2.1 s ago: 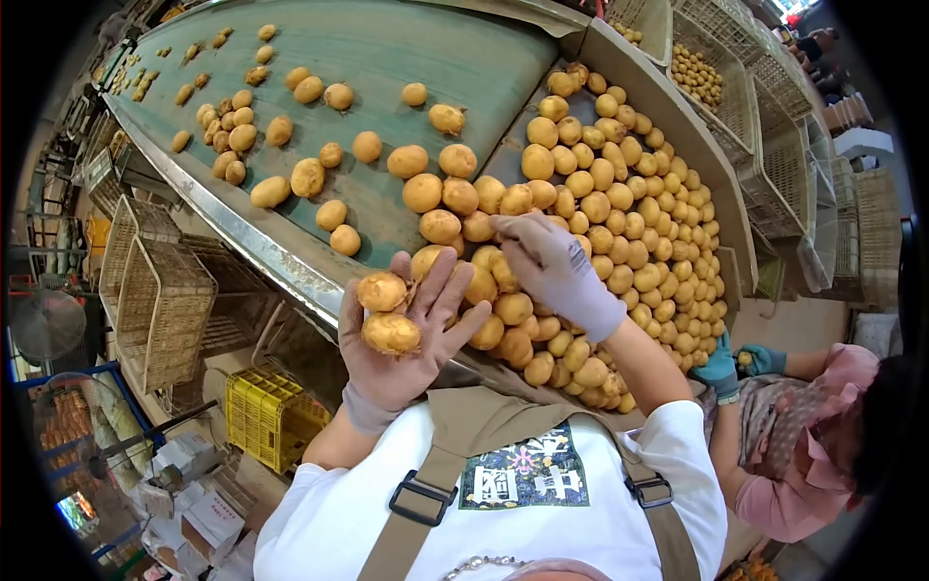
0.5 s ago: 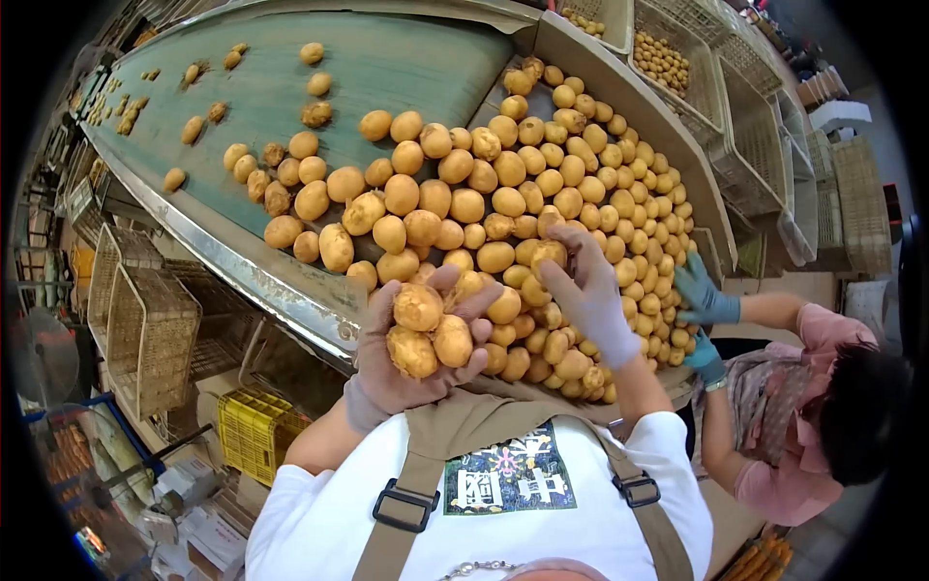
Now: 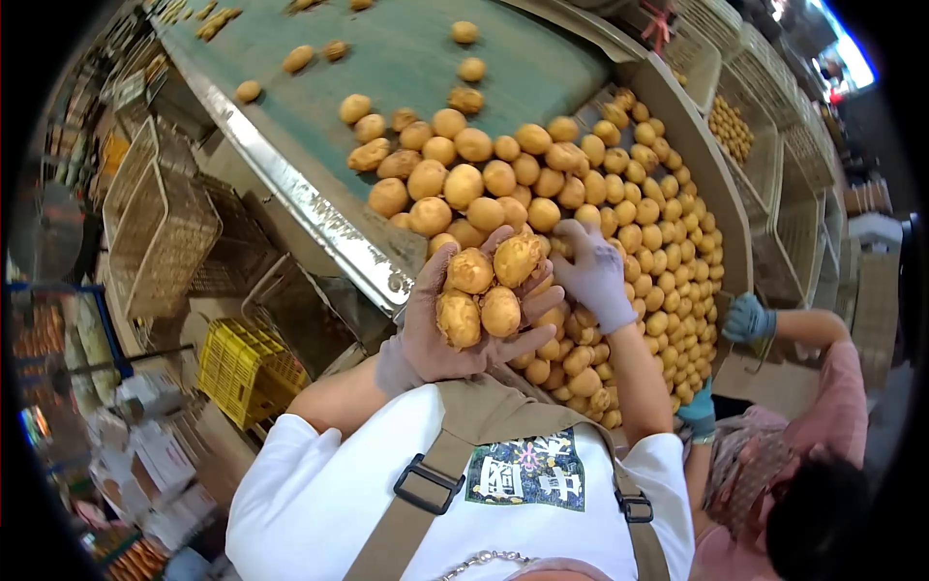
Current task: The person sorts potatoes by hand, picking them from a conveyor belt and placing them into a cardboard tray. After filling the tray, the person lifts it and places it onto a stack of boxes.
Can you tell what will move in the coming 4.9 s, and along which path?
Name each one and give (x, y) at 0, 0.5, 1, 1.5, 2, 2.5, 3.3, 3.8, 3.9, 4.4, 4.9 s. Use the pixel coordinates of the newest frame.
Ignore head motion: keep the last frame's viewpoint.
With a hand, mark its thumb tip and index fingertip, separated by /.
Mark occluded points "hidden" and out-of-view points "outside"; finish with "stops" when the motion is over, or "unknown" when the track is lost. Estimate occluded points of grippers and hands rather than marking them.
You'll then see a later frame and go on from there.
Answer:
handful of potatoes: (485, 288) (408, 320) (423, 328) (429, 358) (301, 369) hidden hidden hidden hidden hidden hidden
handful of potatoes: hidden hidden hidden hidden hidden hidden hidden (551, 342) (543, 339) (563, 312) (553, 269)
left hand: (447, 241)/(508, 225) (347, 300)/(412, 263) (374, 312)/(443, 288) (332, 379)/(361, 340) (237, 402)/(230, 395) (458, 273)/(466, 213) (571, 307)/(602, 304) (559, 311)/(579, 292) (551, 299)/(570, 279) (548, 260)/(600, 264) (516, 224)/(574, 221)
right hand: (559, 250)/(562, 230) (566, 303)/(570, 269) (548, 318)/(543, 277) (416, 421)/(383, 363) (488, 390)/(496, 313) (585, 406)/(590, 384) (654, 291)/(653, 271) (617, 217)/(621, 198) (618, 224)/(626, 203) (681, 213)/(683, 201) (643, 161)/(635, 140)

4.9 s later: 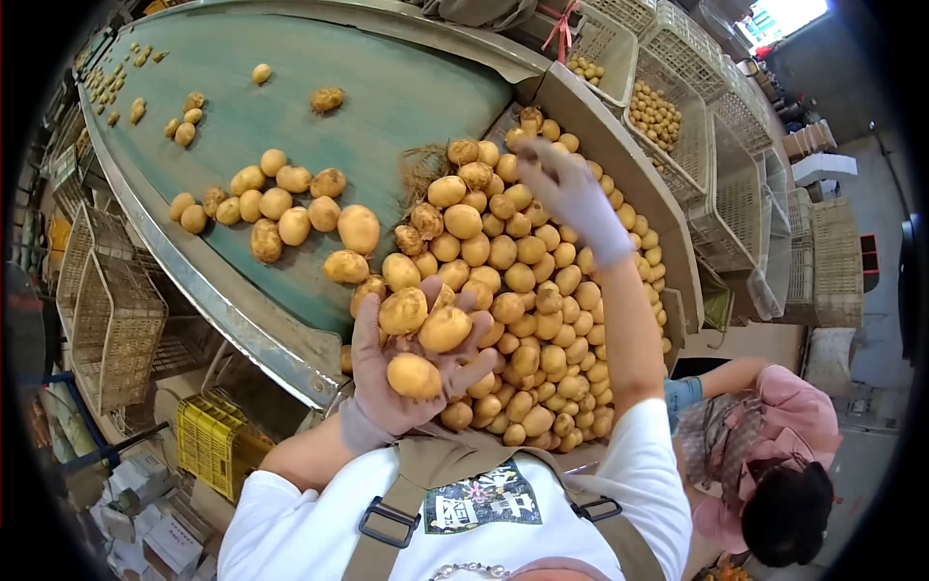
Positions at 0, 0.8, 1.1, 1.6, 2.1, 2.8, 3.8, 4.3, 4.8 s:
handful of potatoes: (420, 337) (374, 319) (372, 325) (349, 333) (300, 387) hidden hidden hidden hidden
handful of potatoes: hidden hidden hidden hidden hidden hidden (389, 366) (376, 347) (372, 378)
yellow potato: hidden hidden hidden hidden hidden hidden hidden (508, 184) (357, 341)
left hand: (369, 294)/(434, 276) (312, 280)/(372, 254) (333, 279)/(377, 260) (308, 290)/(351, 266) (233, 368)/(258, 333) (149, 376)/(144, 340) (364, 315)/(418, 310) (329, 301)/(394, 286) (317, 320)/(397, 297)
right hand: (527, 174)/(516, 151) (506, 114)/(507, 91) (498, 119)/(504, 83) (503, 207)/(511, 174) (345, 485)/(287, 418) (473, 229)/(454, 201) (526, 179)/(532, 170) (512, 168)/(499, 163) (370, 380)/(346, 308)

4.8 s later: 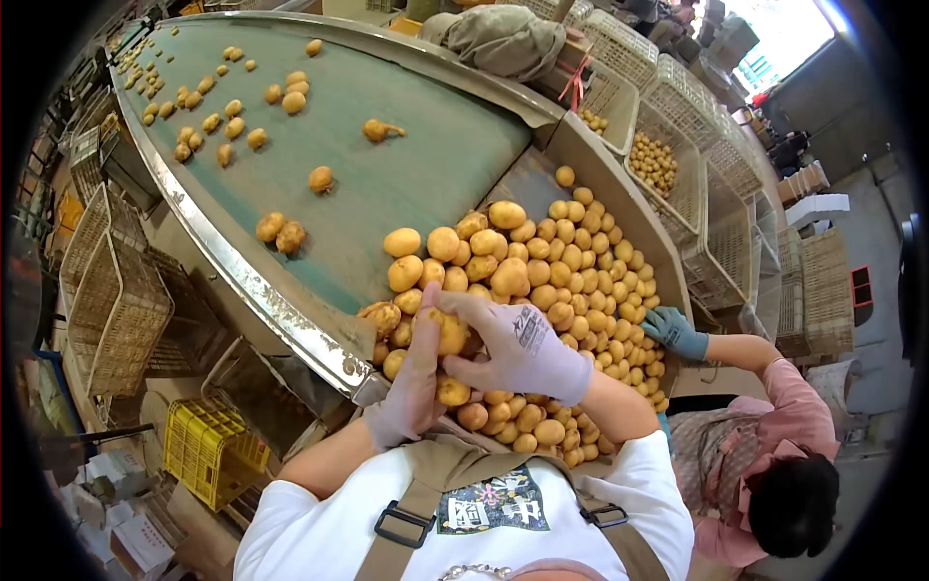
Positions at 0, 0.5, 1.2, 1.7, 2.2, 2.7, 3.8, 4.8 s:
handful of potatoes: (451, 363) (401, 369) (321, 399) (284, 423) hidden hidden hidden hidden
pair of potatoes: hidden hidden (382, 319) (407, 323) (522, 320) (551, 319) hidden hidden
left hand: (417, 312)/(471, 303) (380, 320)/(421, 300) (289, 365)/(334, 330) (249, 413)/(268, 381) (324, 288)/(308, 238) (460, 250)/(486, 218) (439, 326)/(459, 294) (381, 345)/(387, 320)
right hand: (453, 363)/(441, 305) (573, 17)/outside (443, 321)/(431, 288) (412, 333)/(403, 292) (539, 323)/(523, 287) (531, 307)/(557, 250) (481, 246)/(490, 214) (541, 259)/(544, 241)

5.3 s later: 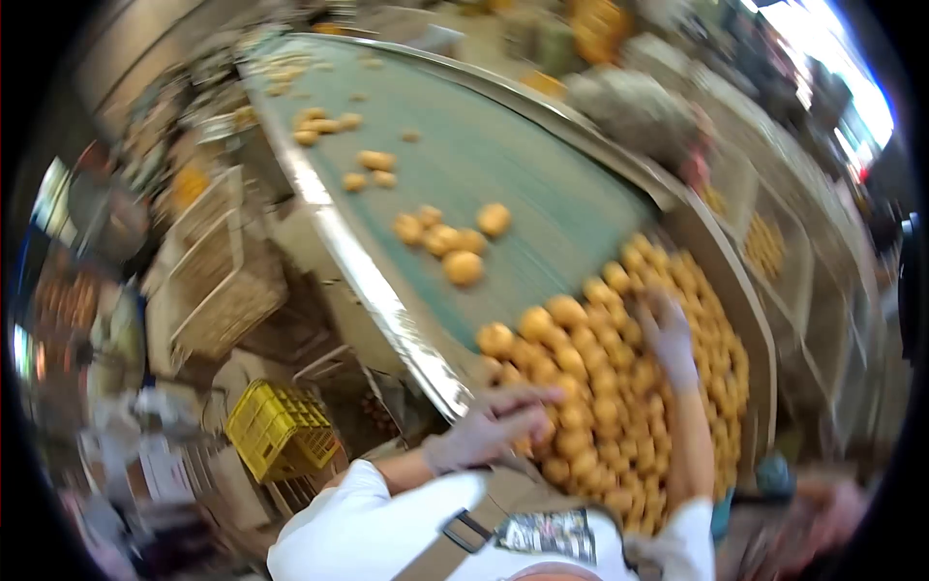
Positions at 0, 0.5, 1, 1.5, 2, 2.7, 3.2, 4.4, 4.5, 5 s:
handful of potatoes: hidden (539, 439) (542, 443) (568, 455) (561, 452) (563, 423) (556, 412) (482, 425) (499, 426) (398, 353)
yellow potato: hidden hidden hidden hidden hidden hidden hidden (531, 357) (556, 361) hidden
left hand: (537, 417)/(558, 397) (562, 412)/(586, 397) (564, 403)/(584, 384) (586, 437)/(596, 431) (578, 424)/(601, 423) (549, 385)/(589, 388) (536, 387)/(565, 373) (452, 389)/(496, 373) (471, 387)/(519, 373) (370, 344)/(394, 312)
right hand: (641, 309)/(644, 293) (619, 375)/(625, 352) (641, 383)/(646, 361) (569, 455)/(589, 425) (617, 436)/(628, 409) (614, 436)/(609, 410) (575, 443)/(591, 401) (529, 371)/(532, 343) (551, 378)/(562, 343) (698, 404)/(705, 388)

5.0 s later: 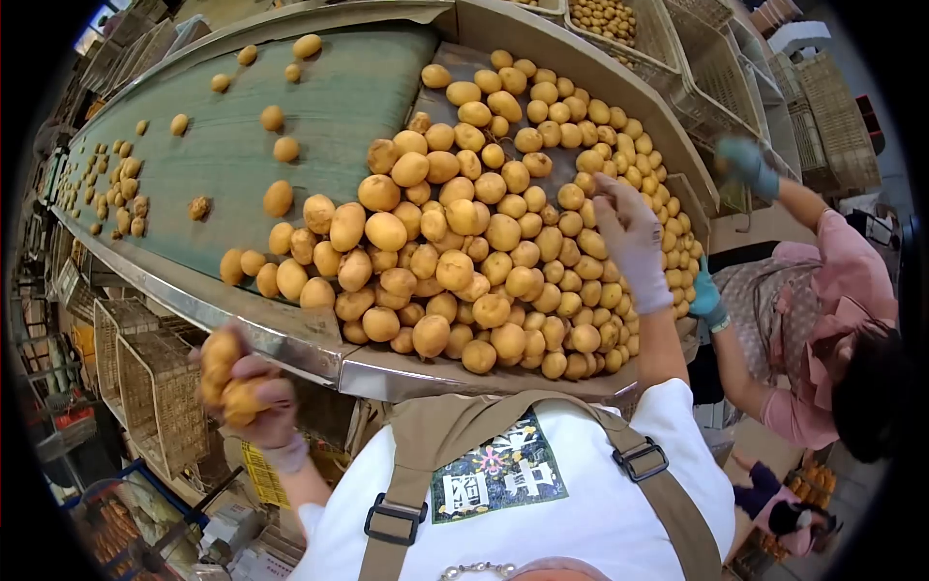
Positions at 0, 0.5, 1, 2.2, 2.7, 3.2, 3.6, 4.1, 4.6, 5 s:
handful of potatoes: hidden hidden hidden hidden (336, 363) (337, 356) (324, 369) (251, 434) hidden hidden
yellow potato: hidden hidden hidden hidden (234, 253) (234, 253) (234, 253) (378, 224) (731, 49) hidden
left hand: (202, 390)/(194, 347) (225, 402)/(212, 391) (272, 348)/(250, 310) (289, 344)/(322, 303) (296, 324)/(317, 289) (286, 327)/(310, 287) (270, 351)/(283, 306) (224, 442)/(218, 414) (211, 401)/(206, 383) (300, 287)/(286, 222)
right hand: (598, 202)/(596, 180) (555, 205)/(554, 186) (555, 69)/(544, 41) (441, 158)/(423, 136) (356, 234)/(363, 202) (370, 259)/(349, 235) (331, 301)/(302, 279) (390, 247)/(374, 193) (724, 102)/(749, 78) (574, 344)/(580, 311)

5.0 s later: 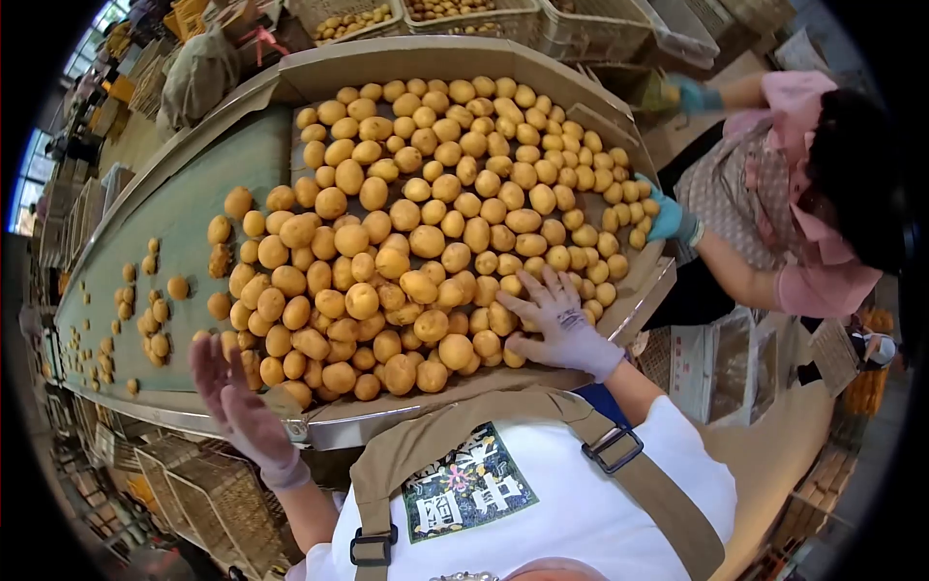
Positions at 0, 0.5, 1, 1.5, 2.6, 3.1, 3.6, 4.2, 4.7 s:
yellow potato: hidden hidden hidden hidden hidden (409, 148) outside hidden hidden
left hand: (221, 386)/(195, 342) (324, 359)/(308, 304) (343, 359)/(344, 305) (324, 363)/(335, 314) (324, 364)/(323, 316) (321, 358)/(331, 308) (325, 362)/(336, 311) (333, 366)/(340, 313) (328, 363)/(344, 313)
right hand: (516, 330)/(506, 296) (509, 278)/(496, 260) (464, 189)/(442, 172) (467, 299)/(440, 271) outside (405, 153)/(404, 135) (443, 54)/(434, 32) (394, 212)/(390, 153) (402, 187)/(401, 161)

